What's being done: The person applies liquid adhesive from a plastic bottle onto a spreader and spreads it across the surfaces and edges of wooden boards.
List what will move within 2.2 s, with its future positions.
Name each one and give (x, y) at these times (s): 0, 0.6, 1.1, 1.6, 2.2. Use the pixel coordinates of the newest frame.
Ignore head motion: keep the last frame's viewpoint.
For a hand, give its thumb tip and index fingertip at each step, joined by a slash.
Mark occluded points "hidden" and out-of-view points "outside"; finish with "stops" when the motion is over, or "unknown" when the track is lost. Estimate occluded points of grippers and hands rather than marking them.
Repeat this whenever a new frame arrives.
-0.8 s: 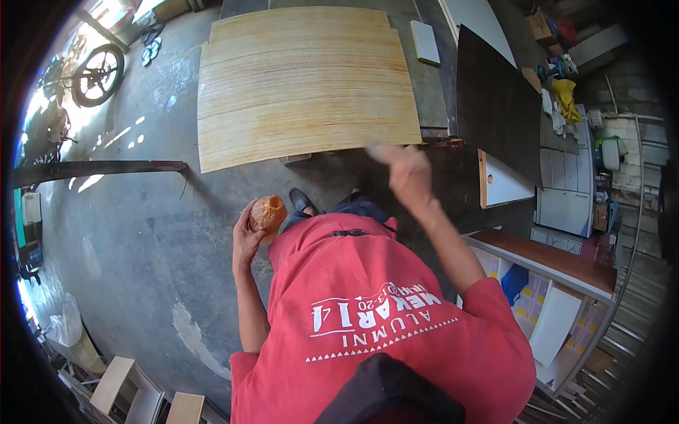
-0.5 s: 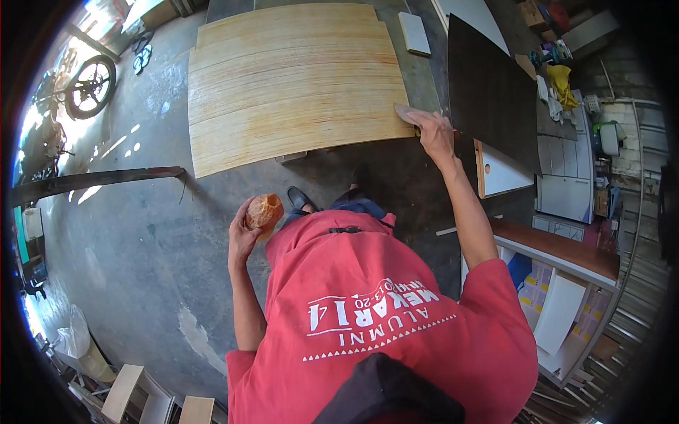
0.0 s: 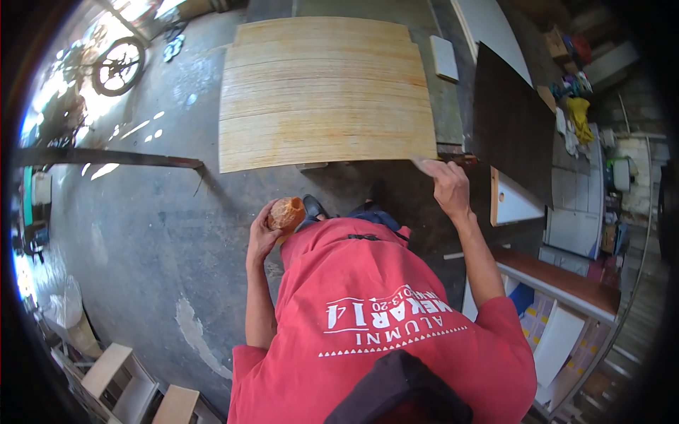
orange plastic adhesive bottle: (285, 216) (272, 230) (252, 239) (243, 226) (265, 200)
flat rectangular glue spreader: (426, 166) (343, 160) (291, 185) (325, 137) (294, 146)
left hand: (284, 233)/(278, 200) (271, 243)/(260, 216) (258, 254)/(236, 229) (249, 245)/(222, 213) (268, 224)/(242, 185)
right hand: (433, 178)/(422, 168) (346, 164)/(342, 155) (297, 186)/(295, 180) (341, 135)/(330, 123) (329, 157)/(292, 134)

